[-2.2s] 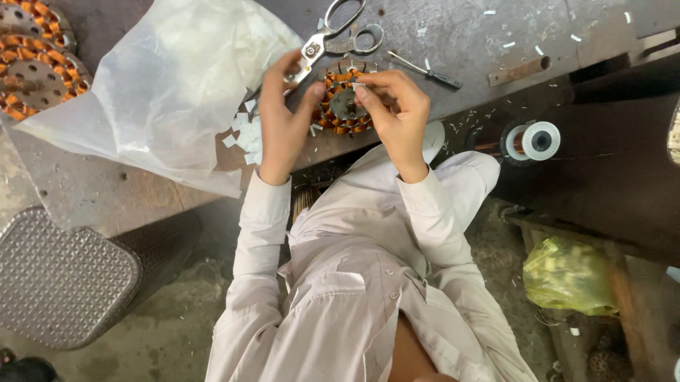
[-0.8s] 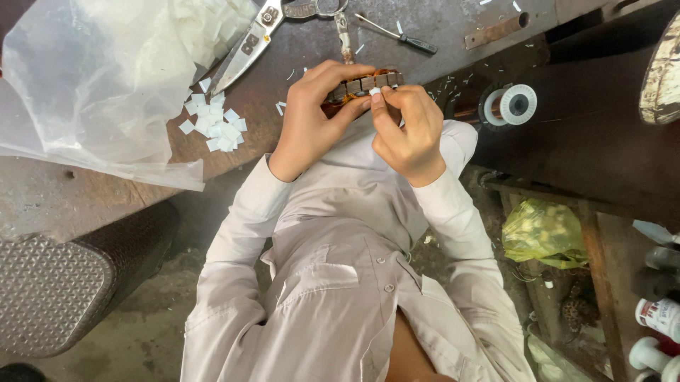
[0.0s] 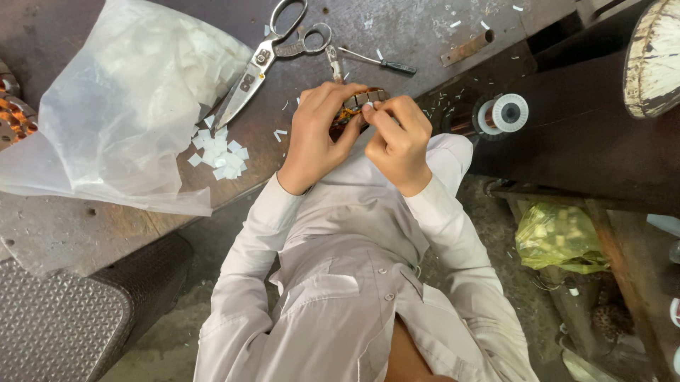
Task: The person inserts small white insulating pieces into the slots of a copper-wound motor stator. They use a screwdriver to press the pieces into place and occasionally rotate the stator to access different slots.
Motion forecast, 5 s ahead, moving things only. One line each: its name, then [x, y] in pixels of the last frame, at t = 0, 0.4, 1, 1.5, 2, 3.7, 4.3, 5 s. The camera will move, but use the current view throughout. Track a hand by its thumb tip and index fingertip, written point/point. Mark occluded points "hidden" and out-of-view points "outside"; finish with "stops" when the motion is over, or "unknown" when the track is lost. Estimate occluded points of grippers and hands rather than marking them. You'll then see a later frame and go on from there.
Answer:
copper-wound motor stator with shaft: [355, 106] [355, 110] [357, 115] [355, 114] [358, 107] [369, 93] stops
black-handled screwdriver: [380, 63] [380, 63] [380, 63] hidden hidden hidden [486, 126] [421, 120]
small white insulating piece: [371, 104] [363, 117] [369, 137] [371, 146] hidden [365, 104] [376, 126] [375, 126]
left hand: [360, 118]/[362, 88] [367, 126]/[354, 95] [372, 140]/[360, 116] [376, 151]/[364, 121] [379, 154]/[365, 128] [376, 115]/[354, 72] [382, 143]/[360, 101] [389, 141]/[381, 98]
right hand: [376, 114]/[369, 111] [376, 118]/[381, 101] [350, 153]/[373, 105] [356, 167]/[374, 107] [365, 176]/[378, 121] [434, 43]/[449, 27] [544, 174]/[508, 124] [412, 135]/[449, 127]

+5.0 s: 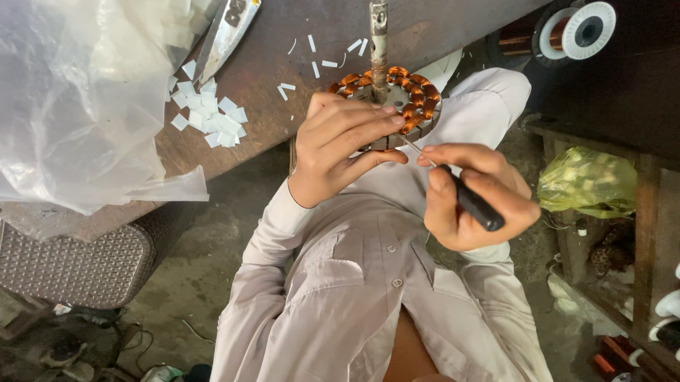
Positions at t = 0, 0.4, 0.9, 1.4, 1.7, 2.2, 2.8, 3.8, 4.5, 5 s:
copper-wound motor stator with shaft: [384, 108] [379, 104] [386, 142] [377, 119] [381, 109] [393, 103] [389, 95] [403, 99] [403, 106] [402, 108]
black-handled screwdriver: [448, 178] [477, 113] [461, 132] [508, 152] [515, 163] [471, 206] [477, 151] [440, 222] [472, 259] [443, 161]
small white insulating piece: [388, 149] [397, 152] [407, 155] [399, 155] [394, 155] [397, 149] [401, 142] [401, 140] [411, 156] hidden
left hand: [403, 165]/[396, 118] [408, 163]/[396, 121] [404, 165]/[400, 131] [389, 169]/[381, 128] [400, 166]/[388, 122] [411, 168]/[402, 126] [408, 158]/[397, 112] [412, 154]/[393, 105] [414, 171]/[406, 124] [418, 173]/[405, 130]
right hand: [432, 171]/[480, 169] [468, 76]/[499, 95] [448, 132]/[467, 107] [507, 146]/[548, 130] [519, 154]/[561, 138] [462, 201]/[495, 193] [455, 146]/[468, 133] [408, 237]/[452, 226] [459, 279]/[493, 248] [387, 176]/[429, 117]

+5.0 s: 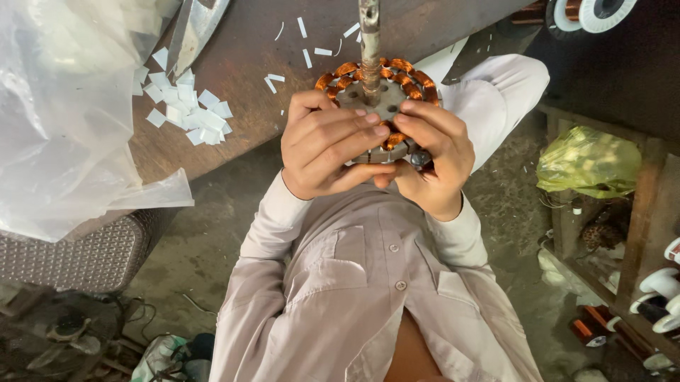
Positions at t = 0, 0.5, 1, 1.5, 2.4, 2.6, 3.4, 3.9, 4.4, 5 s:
copper-wound motor stator with shaft: [377, 108] [378, 102] [382, 103] [388, 97] [373, 84] [371, 89] [360, 98] [373, 106] [380, 117] [375, 117]
black-handled screwdriver: [420, 158] [422, 172] [431, 183] [437, 185] [443, 223] [423, 220] [485, 212] [517, 145] [494, 112] [529, 144]
small white insulating piece: hidden hidden hidden hidden hidden hidden hidden [394, 157] [391, 173] [384, 173]
left hand: [395, 171]/[379, 131] [397, 172]/[383, 141] [392, 168]/[396, 152] [386, 163]/[407, 156] [396, 166]/[382, 125] [398, 167]/[377, 120] [395, 164]/[381, 121] [397, 175]/[387, 126] [393, 192]/[393, 146] [386, 193]/[379, 145]
right hand: [367, 174]/[404, 116] [379, 186]/[411, 130] [374, 193]/[381, 164] [379, 185]/[423, 146] [442, 262]/[457, 230] [409, 240]/[431, 224] [502, 225]/[513, 194] [548, 157]/[515, 125] [516, 122]/[496, 93] [547, 153]/[529, 127]

